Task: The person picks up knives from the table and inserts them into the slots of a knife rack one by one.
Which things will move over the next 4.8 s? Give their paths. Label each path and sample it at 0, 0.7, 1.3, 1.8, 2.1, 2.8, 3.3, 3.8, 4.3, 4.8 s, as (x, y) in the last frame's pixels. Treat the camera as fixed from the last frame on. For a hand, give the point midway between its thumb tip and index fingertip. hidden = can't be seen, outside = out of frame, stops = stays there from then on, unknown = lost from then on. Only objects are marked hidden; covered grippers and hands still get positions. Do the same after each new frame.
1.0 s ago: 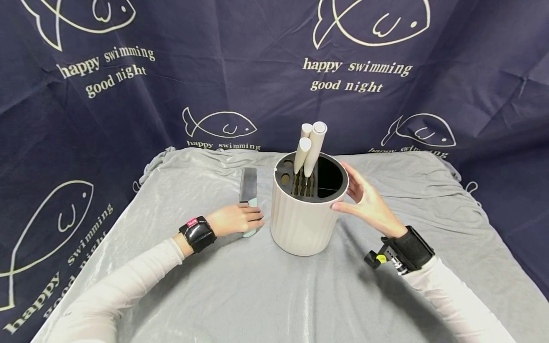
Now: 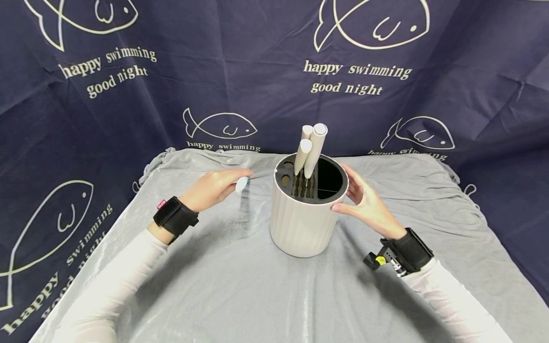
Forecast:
cleaver with light blue handle: (241, 190) (244, 180) (246, 199) (261, 213) (270, 217) (284, 221) (289, 214) (291, 213) (293, 214) (311, 208)
left hand: (242, 181) (234, 167) (236, 169) (255, 180) (266, 185) (281, 190) (285, 192) (287, 191) (290, 191) (280, 178)
right hand: (335, 185) (336, 185) (334, 185) (338, 183) (341, 176) (302, 190) (285, 199) (282, 212) (284, 215) (304, 204)

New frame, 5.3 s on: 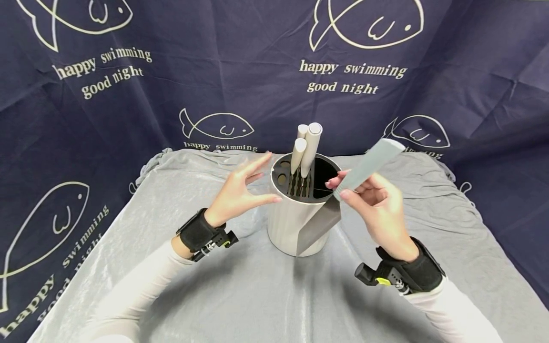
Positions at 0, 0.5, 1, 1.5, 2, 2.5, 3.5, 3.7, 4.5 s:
cleaver with light blue handle: (334, 201) (356, 193) (379, 179) (390, 168) (399, 158) (390, 147) (373, 129) (368, 125) (339, 134)
left hand: (271, 176) (274, 178) (275, 182) stops
right hand: (337, 185) (369, 174) (397, 157) (414, 148) (422, 140) (412, 127) (387, 107) (380, 101) (338, 115)

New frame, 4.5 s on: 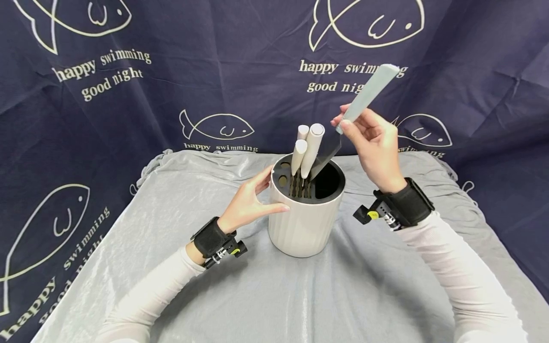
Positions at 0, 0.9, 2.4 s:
cleaver with light blue handle: (339, 134) (321, 158) (313, 165)
right hand: (339, 115) (320, 145) (308, 156)

